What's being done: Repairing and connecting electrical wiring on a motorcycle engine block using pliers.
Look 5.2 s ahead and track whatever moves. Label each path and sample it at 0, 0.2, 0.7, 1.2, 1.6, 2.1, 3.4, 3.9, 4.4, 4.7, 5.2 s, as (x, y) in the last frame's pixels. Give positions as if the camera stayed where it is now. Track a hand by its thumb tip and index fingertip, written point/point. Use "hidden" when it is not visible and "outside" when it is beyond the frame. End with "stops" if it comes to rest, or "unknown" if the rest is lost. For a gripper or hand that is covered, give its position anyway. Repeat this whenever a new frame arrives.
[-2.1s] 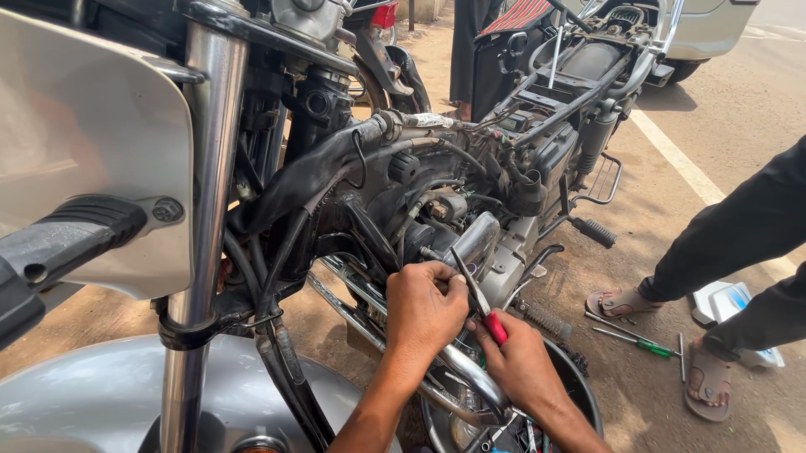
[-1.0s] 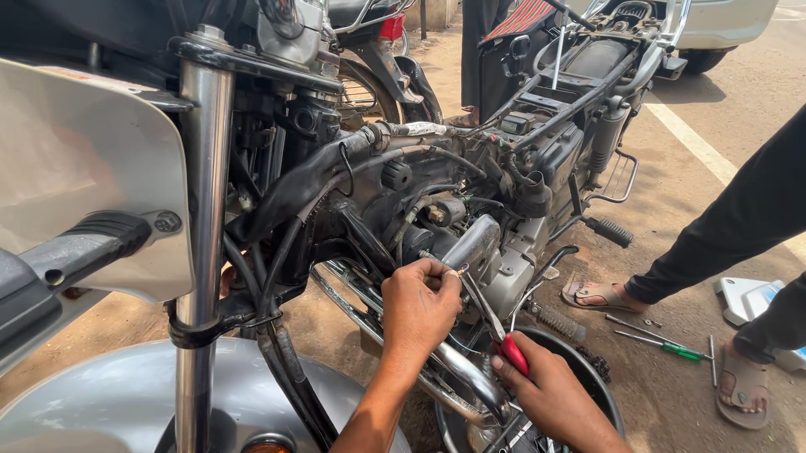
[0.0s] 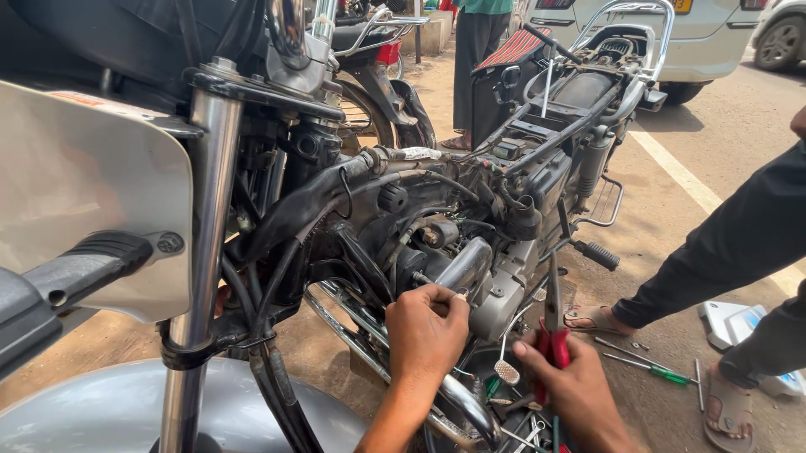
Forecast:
red-handled needle-nose pliers: (554, 322) (516, 286) (530, 301) (538, 313) (512, 297) (520, 373) (513, 375) (515, 372) (511, 373) (509, 368) (499, 350)
wire with brass terminal: (458, 294) (478, 312) (493, 340) (493, 339) (492, 334) (497, 320) (490, 314) (493, 316) (490, 315) stops
left hand: (461, 296)/(460, 303) (483, 318)/(475, 326) (478, 329)/(487, 324) (480, 332)/(486, 327) (483, 332)/(481, 327) (485, 318)/(481, 321) (479, 318)/(476, 319) stops
right hand: (515, 352)/(518, 352) (490, 311)/(487, 310) (500, 340)/(509, 326) (500, 347)/(511, 336) (499, 338)/(500, 325) (508, 394)/(510, 368) (507, 399)/(513, 382) (504, 392)/(510, 381) (489, 384)/(492, 381) (494, 389)/(490, 379) (483, 371)/(499, 379)

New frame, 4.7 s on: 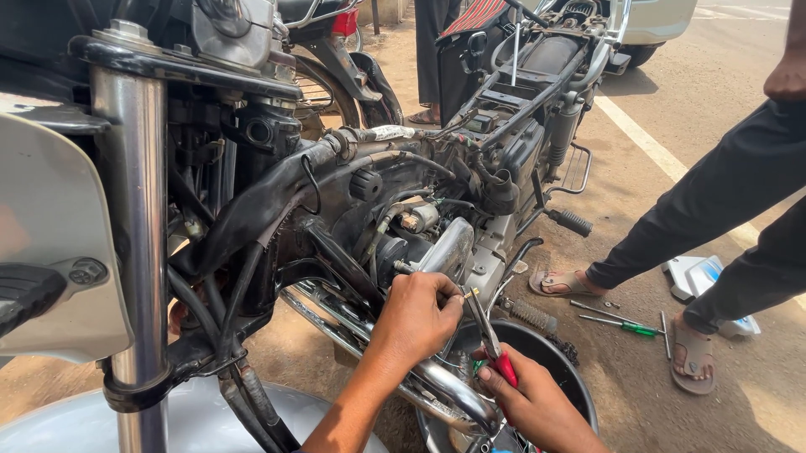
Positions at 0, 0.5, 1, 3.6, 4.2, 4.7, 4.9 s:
red-handled needle-nose pliers: (494, 347) (483, 331) (479, 338) hidden hidden hidden hidden
wire with brass terminal: (471, 293) (469, 296) (469, 302) (493, 291) (508, 307) (482, 290) (472, 284)
black electrical tape roll: hidden hidden hidden hidden (518, 304) (485, 287) (485, 288)
left hand: (458, 299)/(456, 297) (459, 302)/(456, 300) (458, 305)/(454, 302) (483, 301)/(485, 281) (512, 326)/(493, 306) (484, 314)/(477, 303) (481, 313)/(473, 304)
right hand: (481, 370)/(475, 360) (468, 354)/(485, 360) (451, 355)/(467, 368) outside (528, 307)/(527, 282) (648, 75)/(665, 70) (609, 175)/(605, 156)

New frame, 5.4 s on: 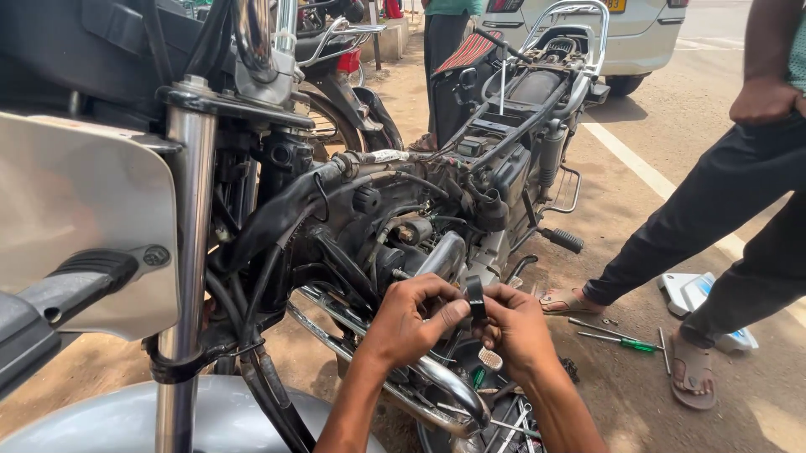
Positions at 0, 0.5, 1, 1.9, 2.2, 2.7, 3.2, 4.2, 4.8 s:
black electrical tape roll: (476, 299) (474, 324) (464, 313) (467, 319) (486, 313) (471, 322) (467, 326) stops
left hand: (463, 308)/(460, 304) (465, 321)/(460, 317) (457, 299)/(454, 292) (458, 301)/(455, 297) (448, 298)/(448, 268) (450, 299)/(452, 292) (449, 294)/(452, 290) (454, 300)/(459, 293) (454, 299)/(456, 295)
right hand: (478, 295)/(472, 296) (487, 320)/(474, 294) (466, 330)/(474, 312) (469, 309)/(466, 297) (489, 304)/(481, 294) (472, 303)/(467, 297) (467, 310)/(463, 305) (467, 311)/(463, 306) (482, 308)/(464, 298)

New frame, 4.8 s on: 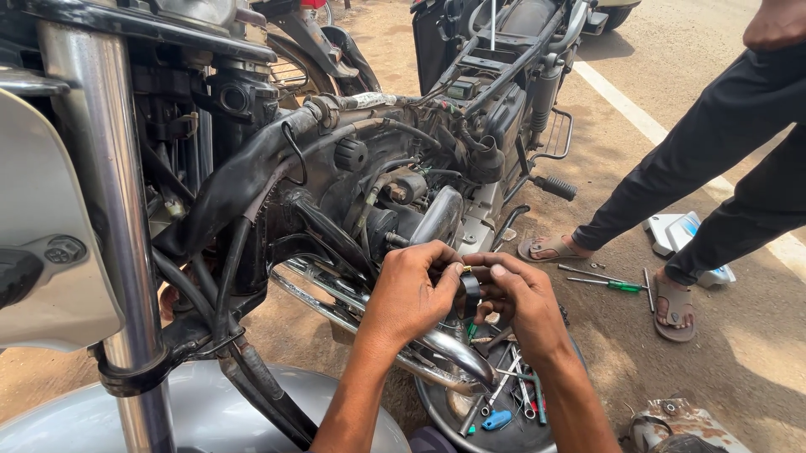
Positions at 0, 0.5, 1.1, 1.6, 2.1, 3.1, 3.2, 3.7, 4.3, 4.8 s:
wire with brass terminal: (466, 268) (467, 267) (466, 268) (475, 273) (480, 279) (468, 266) (470, 263) (477, 265) (473, 261) hidden
black electrical tape roll: (469, 294) (472, 296) (468, 292) (483, 291) (486, 276) (479, 298) (471, 290) (472, 289) (477, 280) (470, 258)
left hand: (458, 265)/(460, 260) (460, 271)/(464, 269) (464, 271)/(458, 271) (473, 283)/(470, 272) (472, 282)/(471, 277) (471, 273)/(468, 278) (469, 268)/(463, 267) (469, 266)/(466, 260) (469, 269)/(471, 261) (465, 271)/(464, 268)
right hand: (488, 272)/(468, 261) (474, 271)/(469, 270) (472, 273)/(470, 274) (475, 264)/(479, 284) (468, 241)/(471, 252) (486, 282)/(478, 264) (485, 278)/(480, 263) (483, 273)/(471, 253) (473, 265)/(466, 246) (479, 252)/(467, 240)

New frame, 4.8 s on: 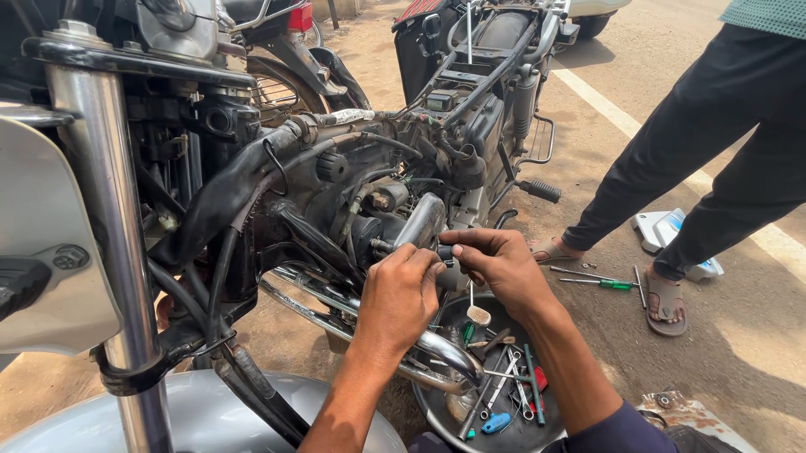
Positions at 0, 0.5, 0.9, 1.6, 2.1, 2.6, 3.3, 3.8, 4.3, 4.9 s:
wire with brass terminal: hidden hidden hidden hidden (382, 269) (370, 277) (364, 275) (372, 280) stops
black electrical tape roll: (446, 254) (434, 241) (436, 231) (378, 253) (379, 294) (386, 311) (396, 297) (404, 302) (392, 263) (387, 258)
left hand: (438, 265)/(437, 262) (439, 263)/(432, 264) (438, 255)/(432, 246) (411, 277)/(410, 260) (380, 270)/(372, 270) (364, 282)/(358, 289) (359, 275)/(362, 281) (366, 281)/(370, 291) (367, 284)/(373, 289) (373, 288)/(374, 288)
right hand: (454, 248)/(443, 238) (451, 246)/(458, 228) (454, 245)/(460, 221) (411, 251)/(408, 249) (391, 276)/(390, 265) (393, 293)/(378, 277) (392, 280)/(386, 272) (405, 286)/(390, 276) (378, 259)/(374, 252) (391, 260)/(376, 251)

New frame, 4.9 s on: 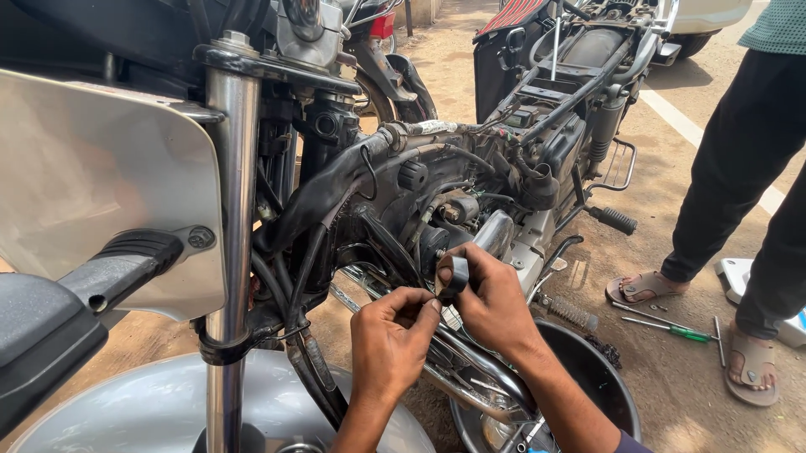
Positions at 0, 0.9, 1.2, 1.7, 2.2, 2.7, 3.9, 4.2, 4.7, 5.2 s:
wire with brass terminal: (440, 298) (446, 298) (453, 292) (462, 281) (461, 291) (463, 289) (469, 289) stops
black electrical tape roll: (453, 276) (457, 291) (474, 296) (463, 315) (456, 323) (484, 288) (493, 307) (472, 308) (481, 307) (494, 295)
left hand: (437, 304)/(436, 303) (438, 297)/(435, 306) (448, 298)/(447, 288) (455, 280)/(454, 288) (454, 280)/(455, 292) (457, 291)/(457, 296) (467, 285)/(462, 287) (462, 283)/(460, 287) (468, 288)/(465, 293) (465, 289)/(465, 291)
right hand: (457, 278)/(443, 267) (453, 305)/(448, 286) (462, 304)/(461, 289) (480, 300)/(466, 281) (471, 312)/(467, 297) (481, 268)/(483, 265) (474, 295)/(476, 287) (484, 303)/(468, 299) (485, 299)/(485, 277) (502, 279)/(498, 273)

